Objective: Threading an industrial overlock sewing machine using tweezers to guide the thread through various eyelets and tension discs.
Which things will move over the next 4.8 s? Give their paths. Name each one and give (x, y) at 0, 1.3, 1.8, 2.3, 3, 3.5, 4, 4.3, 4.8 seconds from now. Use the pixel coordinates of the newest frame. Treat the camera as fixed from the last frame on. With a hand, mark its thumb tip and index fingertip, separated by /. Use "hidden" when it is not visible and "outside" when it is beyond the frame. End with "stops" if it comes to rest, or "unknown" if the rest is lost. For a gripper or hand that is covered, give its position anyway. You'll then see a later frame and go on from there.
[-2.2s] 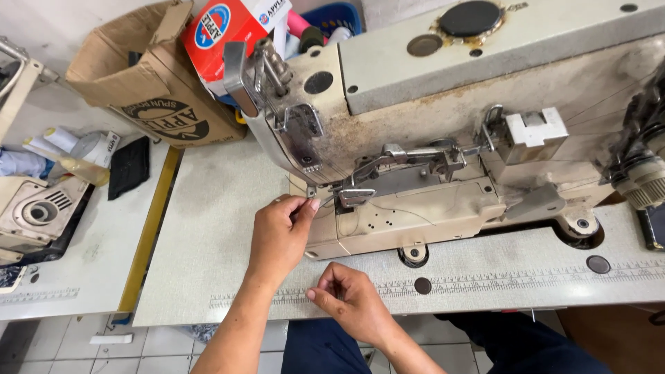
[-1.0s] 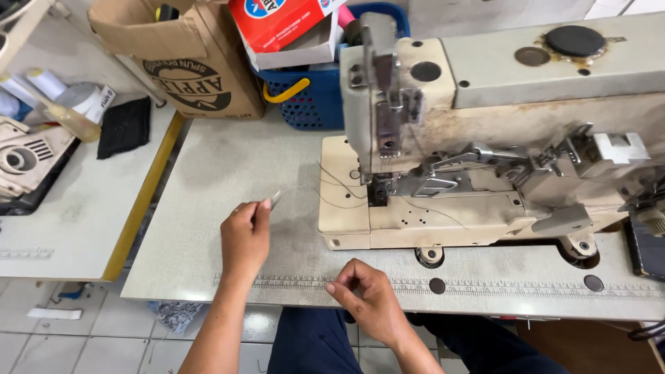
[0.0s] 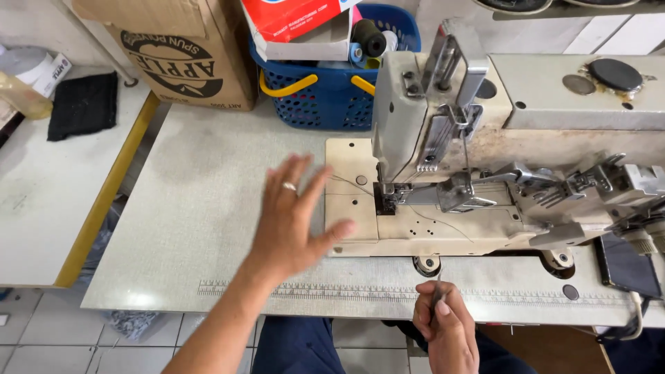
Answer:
metal tweezers: (437, 295) (498, 285) (427, 269) (408, 264) (424, 250) (420, 213) stops
left hand: (356, 223)/(331, 166) (410, 286)/(412, 280) (380, 256)/(392, 247) (382, 257)/(392, 248) (363, 269)/(355, 233) (370, 256)/(358, 230) (365, 254)/(357, 230) stops
right hand: (441, 300)/(419, 289) (480, 290)/(464, 266) (417, 281)/(423, 252) (402, 269)/(402, 261) (412, 251)/(412, 250) (415, 219)/(414, 218) (417, 216)/(416, 220) stops

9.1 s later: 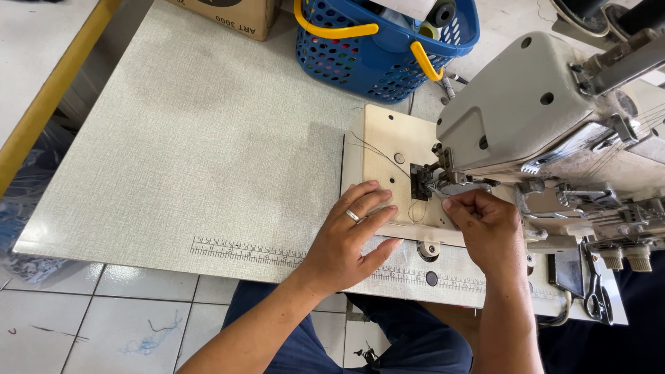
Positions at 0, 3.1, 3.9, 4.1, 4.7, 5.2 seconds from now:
metal tweezers: (449, 202) (612, 289) (452, 201) stops
right hand: (448, 203)/(446, 207) (532, 300)/(535, 290) (454, 205)/(453, 207) stops

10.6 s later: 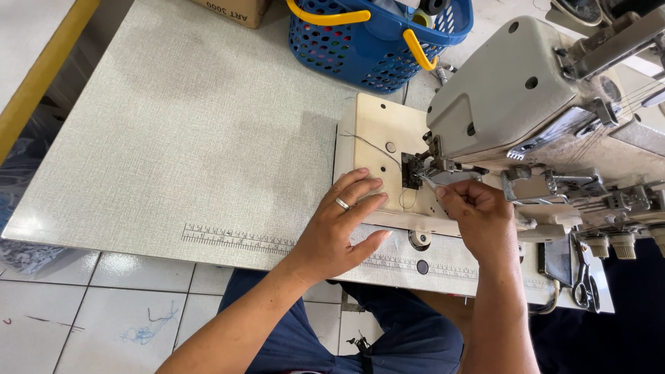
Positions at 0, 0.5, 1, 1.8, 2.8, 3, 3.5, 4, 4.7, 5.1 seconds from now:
metal tweezers: (437, 188) (438, 188) (438, 187) (441, 185) (434, 244) (455, 252) (473, 246) (481, 207) (506, 262) (517, 267)
thin dark thread: (407, 204) (408, 204) (408, 203) (408, 202) (420, 214) (431, 211) (425, 201) (428, 192) (430, 211) (444, 208)
right hand: (441, 189)/(439, 197) (440, 189)/(439, 197) (440, 189)/(439, 196) (442, 188)/(442, 198) (431, 250)/(427, 247) (456, 273)/(450, 244) (454, 230)/(462, 232) (464, 197)/(471, 200) (493, 261)/(505, 252) (514, 268)/(522, 258)

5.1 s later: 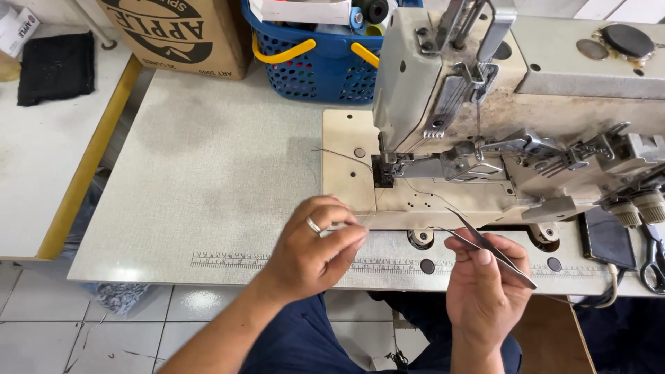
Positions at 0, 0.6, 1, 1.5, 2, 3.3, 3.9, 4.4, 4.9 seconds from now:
metal tweezers: (488, 250) (495, 252) (443, 252) (416, 247) (413, 245) (442, 228) (438, 182) (432, 178) (433, 176)
left hand: (362, 239)/(365, 232) (382, 235)/(383, 234) (363, 215)/(366, 222) (362, 211)/(365, 215) (360, 211)/(363, 218) (352, 210)/(355, 205) (366, 180)/(373, 168) (358, 175)/(378, 169) (360, 175)/(381, 169)
right hand: (484, 252)/(492, 240) (489, 256)/(494, 240) (435, 254)/(447, 245) (405, 244)/(417, 244) (402, 239)/(413, 241) (418, 214)/(436, 223) (416, 177)/(426, 181) (416, 170)/(425, 173) (416, 168)/(426, 173)

